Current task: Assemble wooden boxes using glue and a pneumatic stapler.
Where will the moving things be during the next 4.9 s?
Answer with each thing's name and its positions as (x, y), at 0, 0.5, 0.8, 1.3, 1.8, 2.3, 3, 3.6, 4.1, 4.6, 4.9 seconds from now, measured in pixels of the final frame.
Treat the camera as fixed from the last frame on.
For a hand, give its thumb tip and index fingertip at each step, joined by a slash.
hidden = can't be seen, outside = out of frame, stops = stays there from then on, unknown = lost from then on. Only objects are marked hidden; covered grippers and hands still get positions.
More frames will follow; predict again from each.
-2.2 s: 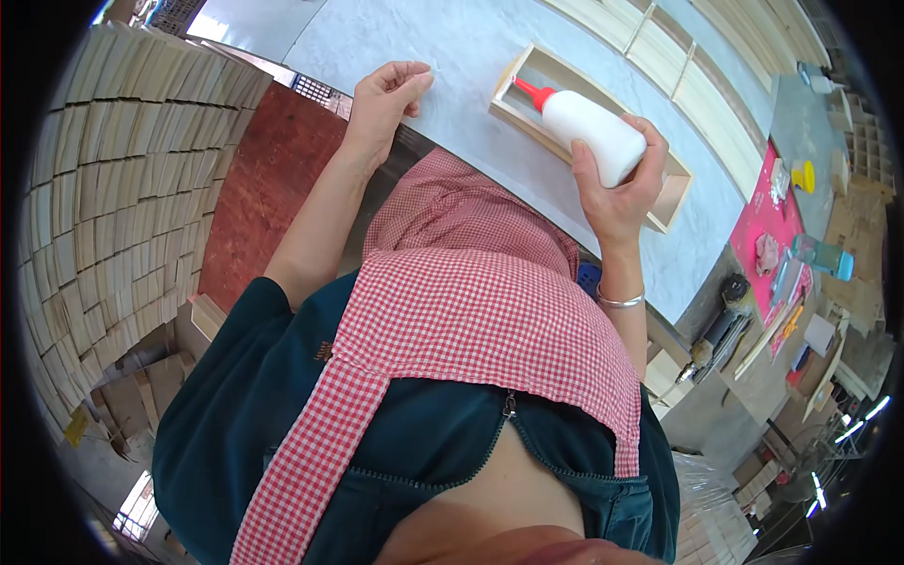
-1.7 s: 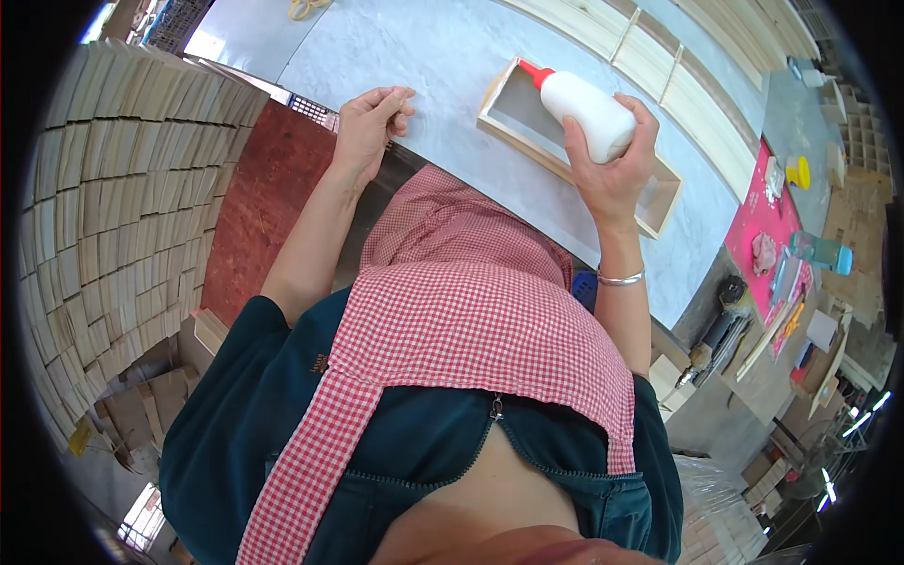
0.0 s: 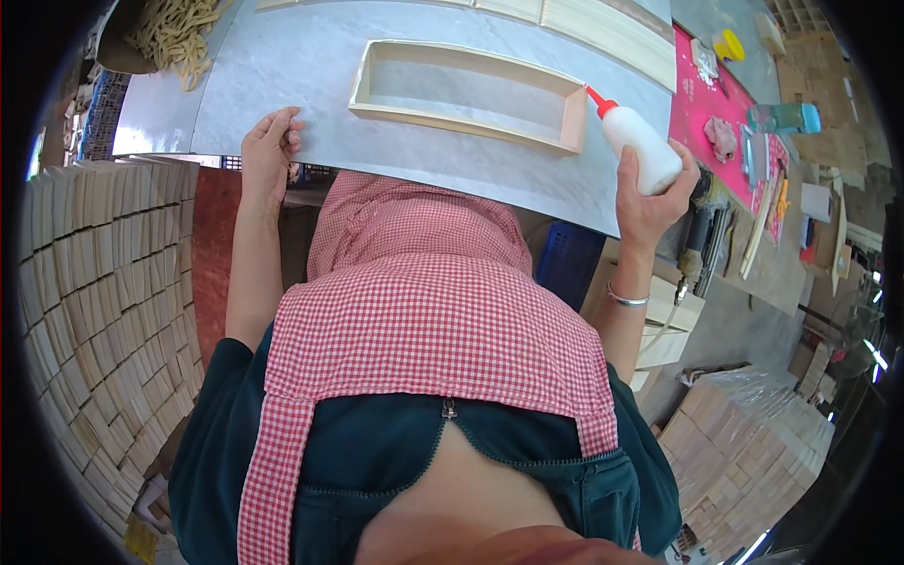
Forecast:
white glue bottle with red nozzle: (638, 145) (632, 204) (573, 185) (434, 137) (523, 169) (611, 213) (687, 147) (696, 119) (701, 103) stops
thin wooden panel: hidden hidden hidden hidden hidden hidden hidden hidden (657, 346) (750, 161) (458, 90)
right hand: (626, 152)/(672, 143) (622, 210)/(668, 199) (564, 198)/(615, 176) (427, 148)/(471, 106) (516, 176)/(563, 147) (603, 217)/(644, 207) (671, 159)/(697, 171) (715, 169)/(724, 178) (648, 333)/(639, 358) (719, 226)/(755, 215) (513, 131)/(499, 61)

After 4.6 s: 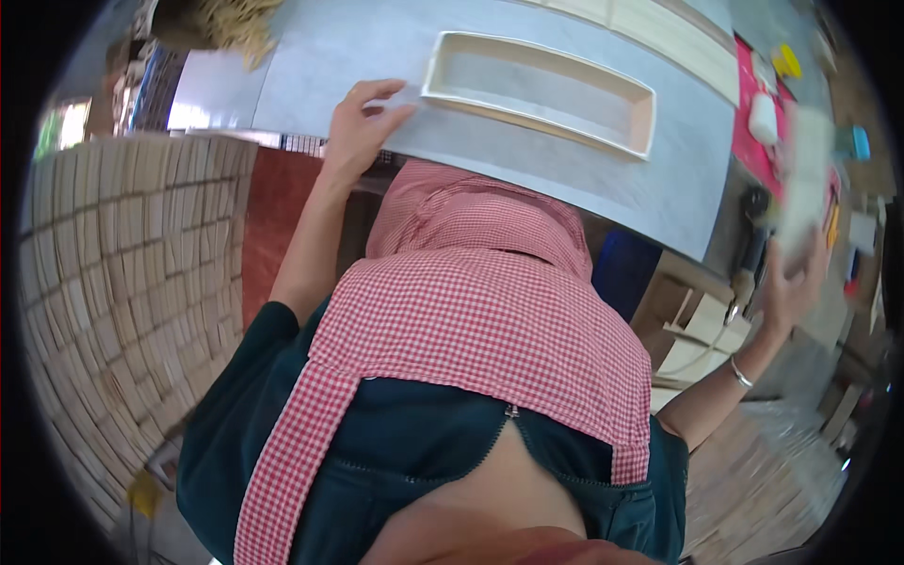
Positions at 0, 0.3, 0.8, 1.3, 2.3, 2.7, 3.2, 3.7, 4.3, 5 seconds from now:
thin wooden panel: (805, 181) (533, 88) (524, 77) (519, 80) (525, 83) (526, 82) (529, 85) (550, 91) (551, 92) (542, 89)
left hand: (407, 110)/(401, 89) (423, 113)/(416, 93) (432, 102)/(424, 90) (421, 97)/(422, 92) (445, 48)/(449, 49) (450, 49)/(447, 56) (433, 50)/(438, 44) (411, 111)/(406, 95) (405, 104)/(396, 96) (396, 104)/(390, 97)
right hand: (774, 245)/(808, 237) (586, 133)/(574, 62) (572, 119)/(567, 56) (567, 123)/(563, 59) (569, 126)/(559, 59) (568, 128)/(561, 61) (594, 108)/(604, 59) (644, 172)/(648, 165) (644, 169)/(645, 172) (636, 121)/(638, 122)

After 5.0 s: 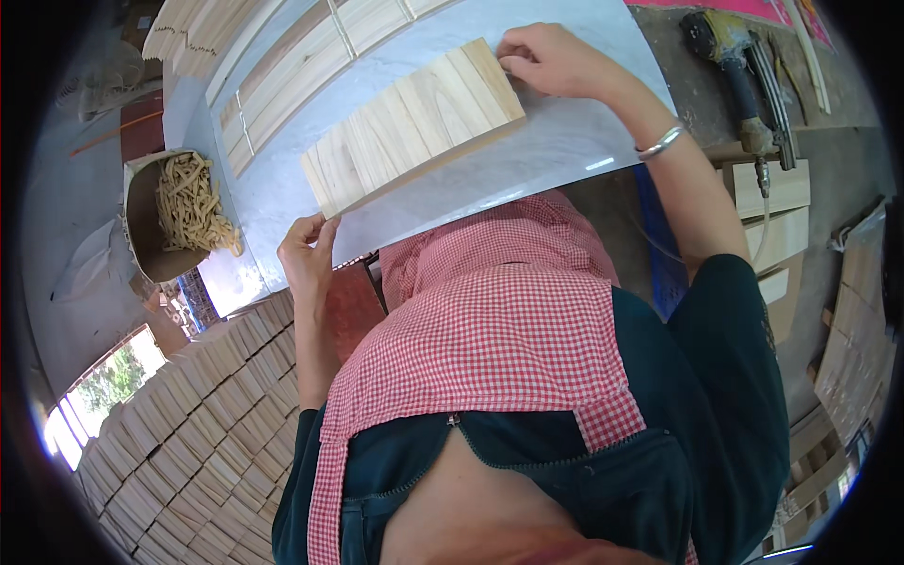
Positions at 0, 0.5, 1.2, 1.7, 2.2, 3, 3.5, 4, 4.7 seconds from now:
yellow pneumatic stapler: (742, 78) (742, 78) (742, 78) (742, 78) (742, 78) (748, 58) (658, 116) (636, 121) (615, 84)
left hand: (332, 223)/(327, 219) (382, 188)/(357, 173) (480, 142)/(451, 114) (481, 139)/(446, 116) (505, 127)/(467, 100) (510, 109)/(472, 97) (516, 109)/(492, 76) (515, 106)/(488, 70) (521, 108)/(494, 68)
right hand: (514, 70)/(518, 68) (501, 60)/(503, 57) (489, 61)/(498, 64) (524, 86)/(521, 78) (540, 119)/(536, 114) (745, 83)/(760, 66) (639, 154)/(655, 156) (600, 165)/(625, 174) (582, 122)/(609, 138)

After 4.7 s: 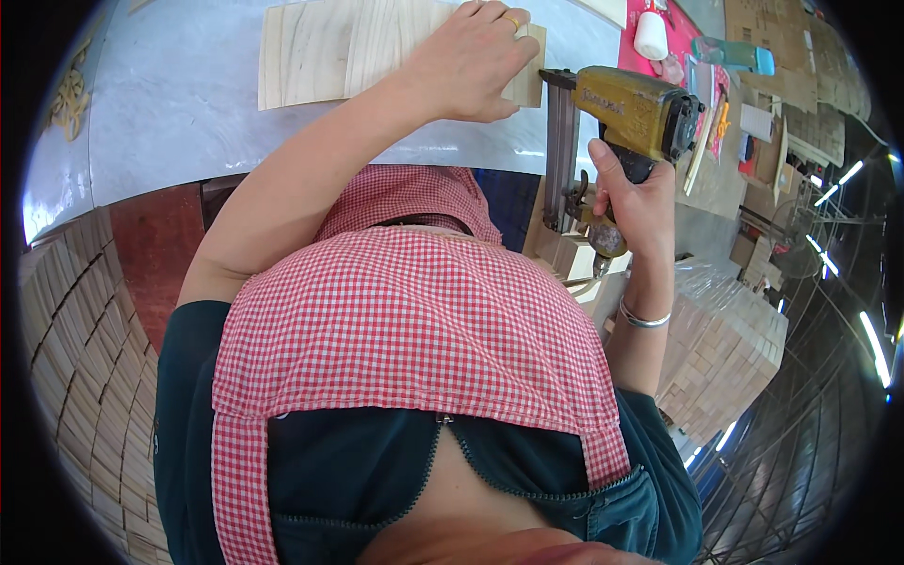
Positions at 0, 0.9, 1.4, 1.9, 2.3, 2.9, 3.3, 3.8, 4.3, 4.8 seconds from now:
rectangular wooden box frame: (401, 59) (401, 59) (410, 95) (457, 79) (458, 82) (429, 59) (431, 50) (393, 71) (387, 56) (402, 50)
thin wooden panel: (401, 51) (401, 58) (407, 50) (457, 38) (458, 42) (442, 37) (434, 25) (398, 16) (396, 37) (403, 38)
yellow pneumatic stapler: (619, 134) (628, 73) (644, 116) (602, 132) (595, 132) (489, 139) (450, 125) (422, 67) (414, 33) outside
left hand: (517, 95)/(524, 53) (503, 96)/(518, 44) (299, 106)/(315, 10) (399, 90)/(387, 27) (394, 92)/(385, 18) (357, 110)/(370, 28) (364, 107)/(387, 15) (370, 95)/outside (374, 79)/outside (380, 78)/outside
right hand: (594, 147)/(597, 164) (608, 89)/(616, 110) (620, 134)/(627, 147) (582, 155)/(589, 160) (573, 153)/(581, 161) (493, 162)/(515, 168) (455, 162)/(484, 162) (445, 117)/(473, 101) (447, 81)/(476, 62) (459, 24)/(489, 15)

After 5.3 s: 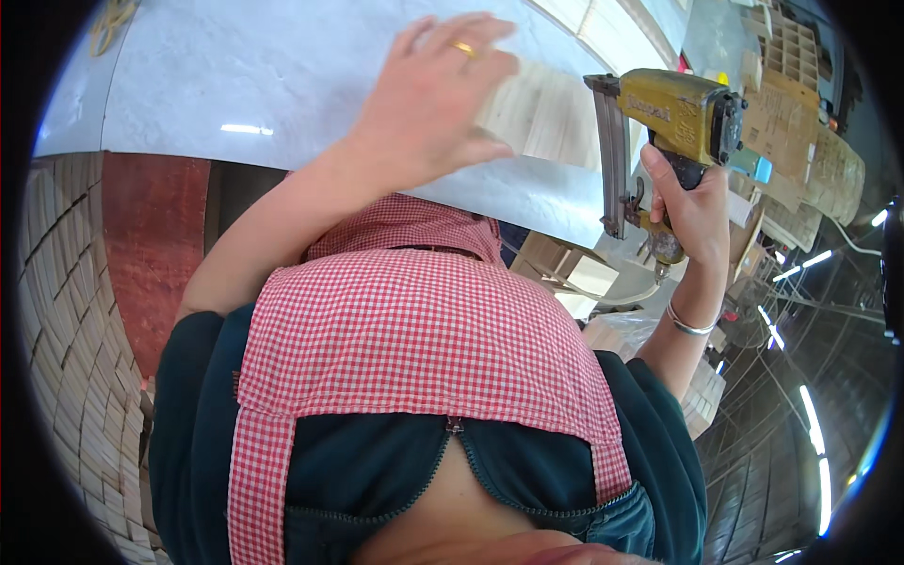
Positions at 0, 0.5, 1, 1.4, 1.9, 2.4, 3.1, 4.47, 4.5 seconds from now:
rectangular wooden box frame: (523, 113) (524, 111) (524, 113) (512, 107) (409, 69) (435, 95) stops
thin wooden panel: (534, 110) (537, 109) (541, 110) (520, 98) (412, 63) (432, 55) stops
yellow pneumatic stapler: (667, 138) (665, 144) (659, 146) (701, 204) (662, 227) (637, 233) (656, 259) (641, 227) (641, 227)
left hand: (496, 141)/(516, 69) (526, 130)/(555, 99) (527, 135)/(554, 101) (497, 125)/(516, 79) (404, 112)/(399, 69) (591, 259)/(584, 249) (551, 263)/(552, 226) (576, 267)/(559, 252) (576, 267)/(559, 252)
right hand: (641, 153)/(650, 154) (645, 162)/(652, 166) (642, 163)/(647, 169) (687, 202)/(682, 211) (664, 232)/(657, 236) (637, 257)/(626, 254) (673, 279)/(658, 271) (683, 188)/(680, 190) (683, 188)/(680, 189)

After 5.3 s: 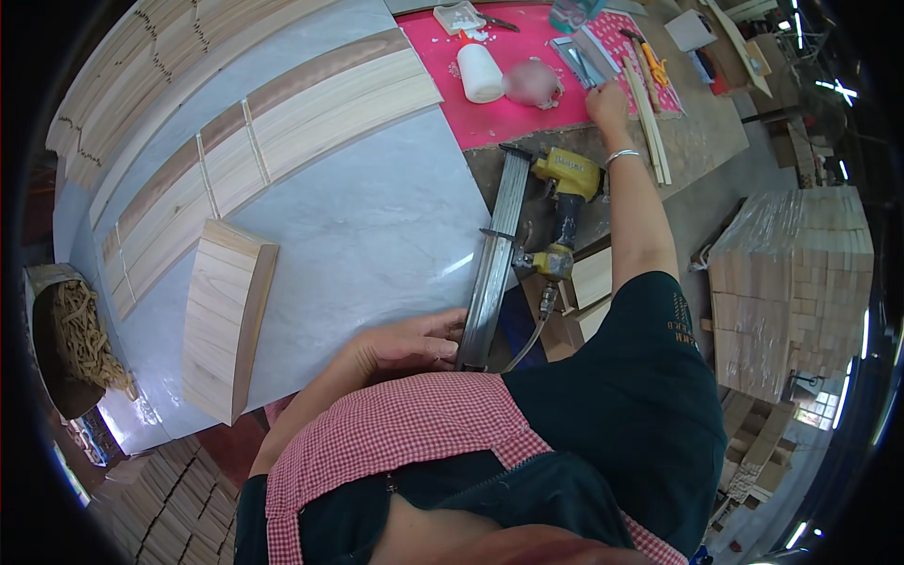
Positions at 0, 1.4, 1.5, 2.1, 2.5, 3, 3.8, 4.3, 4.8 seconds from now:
thin wooden panel: (219, 321) (219, 321) (219, 321) (219, 321) (219, 321) (219, 321) (219, 321) (244, 333) (245, 338)
yellow pneumatic stapler: (545, 209) (540, 214) (538, 213) (539, 209) (541, 211) (541, 200) (570, 103) (306, 179) (291, 184)
strip of metal staples: (589, 69) (520, 184) (520, 183) (515, 185) (515, 176) hidden hidden hidden hidden
left hand: (457, 350)/(486, 318) (461, 355)/(485, 311) (460, 356)/(485, 311) (460, 353)/(484, 315) (459, 355)/(483, 311) (471, 385)/(462, 298) (322, 333)/(282, 321) (266, 340)/(227, 333) (267, 341)/(227, 336)
right hand: (597, 91)/(598, 96) (532, 209)/(532, 195) (530, 210)/(530, 195) (508, 214)/(514, 195) (514, 205)/(520, 184) (550, 213)/(554, 216) (473, 288)/(493, 251) (244, 311)/(256, 279) (224, 315)/(240, 280)

